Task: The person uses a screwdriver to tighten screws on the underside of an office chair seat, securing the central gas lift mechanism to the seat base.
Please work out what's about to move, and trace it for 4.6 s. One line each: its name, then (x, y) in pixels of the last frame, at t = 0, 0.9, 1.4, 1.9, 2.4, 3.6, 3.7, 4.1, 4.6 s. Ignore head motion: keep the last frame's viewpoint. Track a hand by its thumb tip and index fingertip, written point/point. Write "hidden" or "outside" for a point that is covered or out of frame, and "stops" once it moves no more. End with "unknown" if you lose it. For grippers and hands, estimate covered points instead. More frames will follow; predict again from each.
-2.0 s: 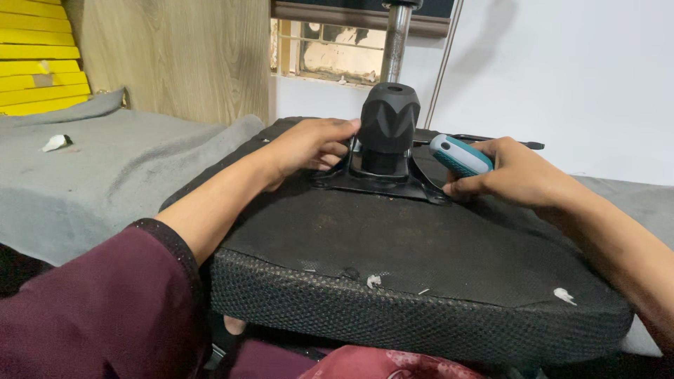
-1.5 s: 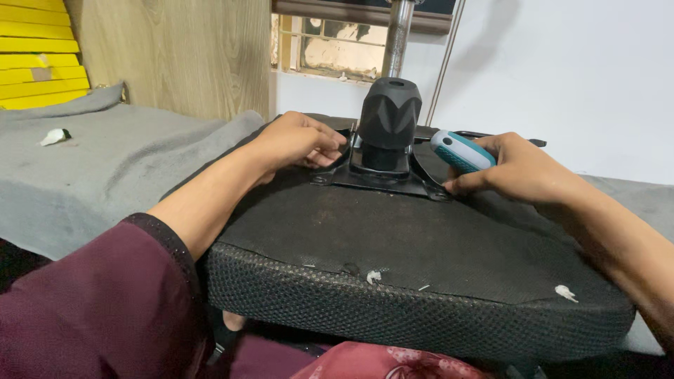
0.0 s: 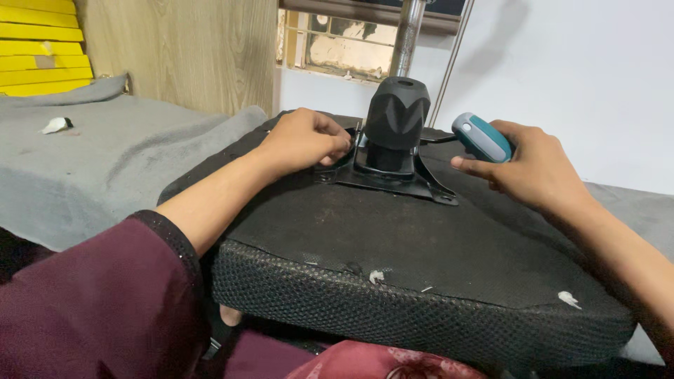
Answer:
teal and grey screwdriver: (495, 148) (644, 172) (647, 242) (636, 253) outside (491, 155) (489, 156) (512, 129) (510, 58)
small metal screw: hidden hidden hidden hidden (603, 234) hidden hidden (456, 181) (453, 181)
left hand: (342, 145)/(340, 147) (373, 111)/(365, 106) (387, 141)/(378, 139) (392, 160)/(377, 164) (396, 168)/(382, 171) (451, 184)/(444, 178) (458, 193)/(444, 181) (454, 191)/(448, 171) (448, 183)/(446, 172)
right hand: (454, 167)/(478, 151) (614, 147)/(631, 154) (617, 264)/(616, 249) (619, 281)/(620, 250) (630, 235)/(644, 231) (456, 178)/(459, 160) (457, 182)/(458, 159) (477, 122)/(484, 99) outside/(522, 16)

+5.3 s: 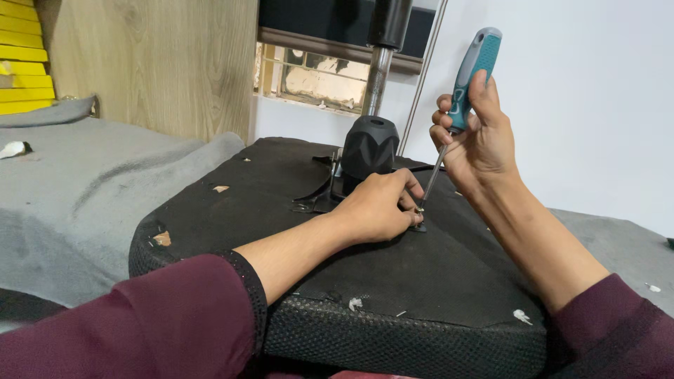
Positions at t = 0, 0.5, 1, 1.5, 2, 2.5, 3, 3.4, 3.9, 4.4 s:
teal and grey screwdriver: (460, 112) (453, 117) (454, 114) (446, 114) (444, 113) (456, 115) (443, 112) (459, 119) (447, 119) (446, 118)
left hand: (418, 220)/(413, 197) (420, 220)/(413, 201) (421, 217)/(421, 204) (421, 216)/(424, 199) (423, 213)/(424, 202) (425, 211)/(427, 197) (424, 211)/(428, 192) (425, 212)/(430, 197) (424, 204)/(417, 198) (429, 192)/(421, 195)
right hand: (484, 71)/(471, 81) (475, 96)/(439, 72) (439, 101)/(446, 96) (458, 98)/(441, 99) (469, 89)/(433, 83) (450, 81)/(451, 95) (450, 88)/(446, 91) (488, 75)/(440, 91) (467, 84)/(438, 80) (474, 82)/(426, 90)

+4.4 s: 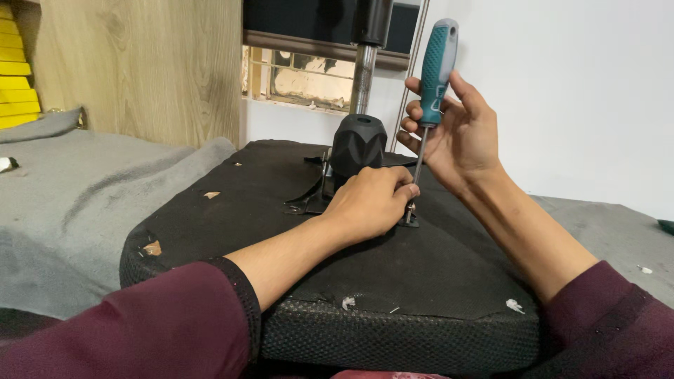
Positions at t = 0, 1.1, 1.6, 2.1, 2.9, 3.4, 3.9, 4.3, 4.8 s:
right hand: (456, 75)/(410, 85) (446, 84)/(400, 85) (419, 96)/(411, 100) (436, 92)/(406, 91) (435, 94)/(418, 95) (438, 88)/(418, 89) (436, 91)/(407, 89) (443, 99)/(412, 88) (444, 96)/(411, 87)

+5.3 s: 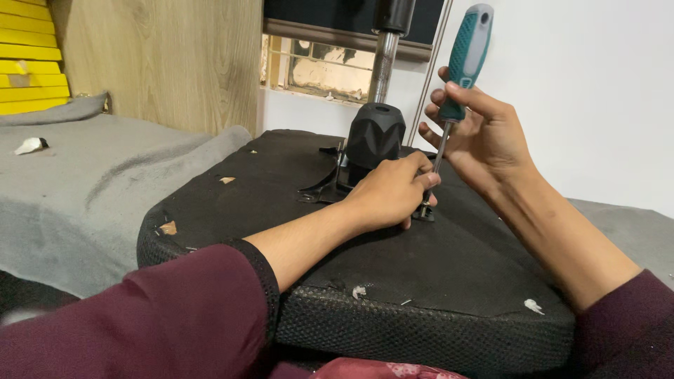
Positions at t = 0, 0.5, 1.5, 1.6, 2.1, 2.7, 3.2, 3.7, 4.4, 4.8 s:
teal and grey screwdriver: (454, 105) (441, 106) (446, 110) (444, 109) (456, 114) (446, 111) stops
right hand: (450, 87)/(442, 77) (458, 91)/(447, 88) (468, 86)/(437, 77) (469, 88)/(443, 84) (490, 76)/(435, 83) (459, 87)/(448, 93) (445, 87)/(441, 85) (473, 89)/(433, 87) (458, 91)/(436, 97) (451, 96)/(431, 86)

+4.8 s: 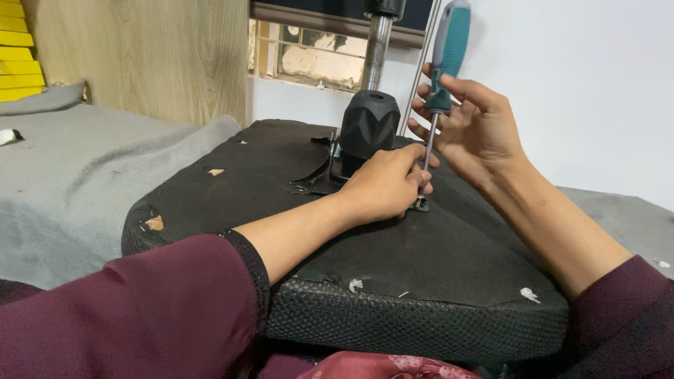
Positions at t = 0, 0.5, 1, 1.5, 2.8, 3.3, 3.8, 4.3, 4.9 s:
left hand: (421, 169)/(432, 166) (433, 173)/(435, 164) (427, 173)/(425, 161) (426, 172)/(433, 166) (430, 172)/(424, 163) (446, 145)/(428, 133) (438, 139)/(421, 140) (438, 132)/(433, 134) (433, 137)/(432, 143)
right hand: (447, 80)/(426, 71) (440, 82)/(438, 82) (436, 86)/(436, 82) (464, 71)/(427, 66) (441, 74)/(438, 70) (442, 71)/(438, 79) (468, 62)/(427, 71) (446, 68)/(444, 76) (471, 63)/(423, 68)

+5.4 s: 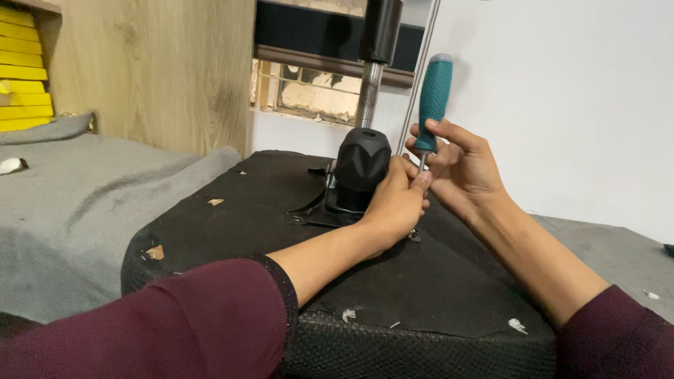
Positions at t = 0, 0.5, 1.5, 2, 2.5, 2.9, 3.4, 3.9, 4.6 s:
left hand: (428, 174)/(418, 180) (428, 170)/(416, 180) (430, 171)/(419, 182) (428, 174)/(411, 178) (420, 180)/(417, 177) (429, 179)/(409, 168) (429, 187)/(411, 179) (418, 201)/(415, 176) (428, 195)/(421, 181)
right hand: (430, 122)/(427, 121) (443, 112)/(426, 118) (424, 131)/(412, 124) (426, 126)/(425, 125) (446, 116)/(406, 124) (430, 129)/(423, 133) (447, 128)/(426, 124) (435, 129)/(408, 121) (432, 127)/(431, 130)

